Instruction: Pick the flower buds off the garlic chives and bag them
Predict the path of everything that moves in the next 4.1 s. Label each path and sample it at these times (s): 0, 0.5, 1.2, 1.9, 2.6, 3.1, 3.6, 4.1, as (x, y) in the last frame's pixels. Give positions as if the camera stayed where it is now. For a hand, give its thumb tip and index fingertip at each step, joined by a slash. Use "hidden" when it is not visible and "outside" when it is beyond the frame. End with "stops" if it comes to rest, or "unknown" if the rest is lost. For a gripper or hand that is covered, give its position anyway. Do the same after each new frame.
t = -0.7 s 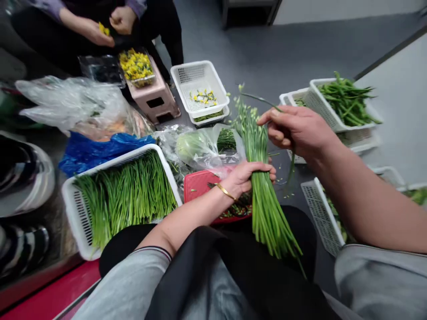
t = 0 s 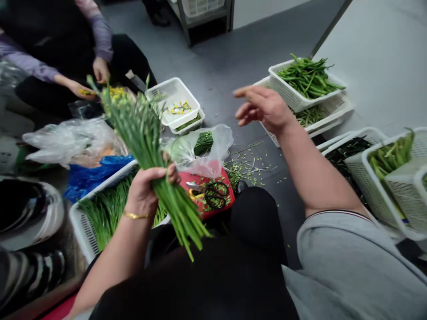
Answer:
large bunch of garlic chives: (153, 164) (165, 139) (152, 160) (94, 221) (161, 186) (107, 187) (135, 171) (155, 166)
single garlic chive stalk: (250, 148) (250, 148) (268, 164) hidden hidden hidden hidden hidden
left hand: (170, 171)/(167, 162) (170, 150)/(166, 141) (167, 168)/(161, 157) (123, 230)/(126, 212) (182, 210)/(174, 210) (139, 204)/(138, 193) (165, 212)/(159, 203) (173, 203)/(166, 197)
right hand: (239, 105)/(234, 104) (249, 147)/(249, 146) (270, 160)/(275, 164) (134, 241)/(159, 226) (175, 224)/(175, 208) (150, 233)/(154, 212) (161, 218)/(164, 201) (166, 216)/(168, 204)

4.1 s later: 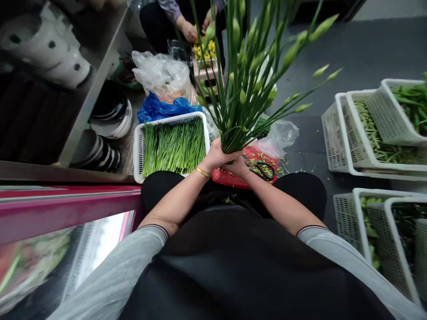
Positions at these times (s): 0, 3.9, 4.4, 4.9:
large bunch of garlic chives: (237, 116) (204, 110) (245, 139) (243, 128)
black scissors: (258, 168) (270, 170) (273, 173) (273, 173)
left hand: (241, 152)/(234, 145) (231, 130)/(225, 124) (244, 163)/(241, 158) (237, 161)/(234, 157)
right hand: (216, 164)/(219, 156) (269, 174)/(272, 170) (226, 162)/(232, 148) (216, 155)/(222, 144)

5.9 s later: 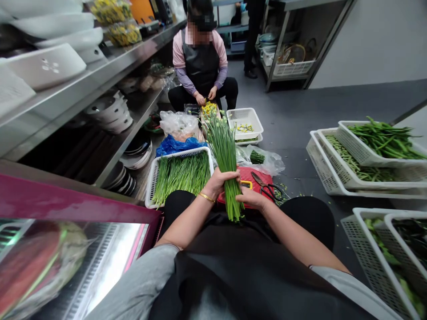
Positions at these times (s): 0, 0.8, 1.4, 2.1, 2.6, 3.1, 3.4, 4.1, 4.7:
large bunch of garlic chives: (227, 167) (223, 137) (217, 139) (235, 137) (219, 176) (225, 159) (229, 156) (221, 163) (227, 173)
left hand: (240, 174)/(237, 168) (237, 160)/(235, 149) (235, 159)/(230, 155) (255, 151)/(247, 151) unknown
right hand: (233, 198)/(226, 192) (229, 190)/(232, 184) (242, 189)/(236, 178) (228, 180)/(229, 175) (223, 186)/(224, 179) (221, 179)/(223, 175) (221, 188)/(220, 189) (242, 181)/(244, 179) (246, 163)/(252, 170)

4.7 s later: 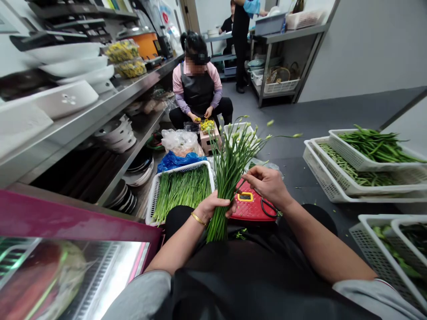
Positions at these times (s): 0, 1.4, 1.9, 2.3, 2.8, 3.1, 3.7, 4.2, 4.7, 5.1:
large bunch of garlic chives: (225, 185) (228, 185) (224, 185) (229, 189) (232, 184) (219, 184) (225, 178) (216, 174) (218, 180) (216, 180)
small bunch of budded garlic chives: hidden hidden hidden (275, 161) (328, 146) (314, 149) (287, 153) (313, 160) (270, 167) (285, 167)
left hand: (229, 203)/(241, 195) (233, 209)/(237, 201) (233, 205)/(229, 202) (231, 214)/(229, 209) (236, 210)/(234, 202) (227, 201)/(223, 200) (232, 197)/(227, 197) (222, 195)/(222, 192) (222, 203)/(221, 201) (221, 205)/(221, 201)
right hand: (242, 175)/(249, 181) (248, 164)/(252, 169) (261, 166)/(265, 172) (284, 150)/(272, 153) (401, 88)/(365, 94) unknown

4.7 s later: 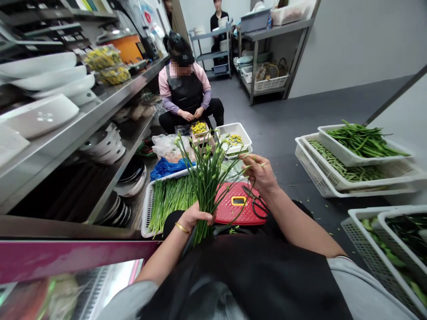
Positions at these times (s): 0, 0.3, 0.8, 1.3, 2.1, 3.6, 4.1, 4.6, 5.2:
small bunch of budded garlic chives: (254, 182) (268, 181) (257, 197) (269, 186) (323, 156) hidden (243, 188) (241, 178) (239, 166)
right hand: (242, 158)/(239, 158) (272, 146)/(264, 154) (252, 165)/(250, 169) (275, 156)/(265, 158) (329, 112)/(322, 133) unknown

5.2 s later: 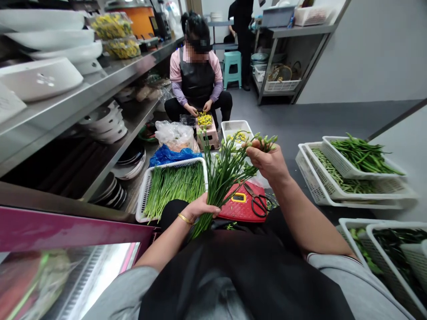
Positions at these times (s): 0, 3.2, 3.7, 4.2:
small bunch of budded garlic chives: (259, 160) hidden (263, 173) hidden

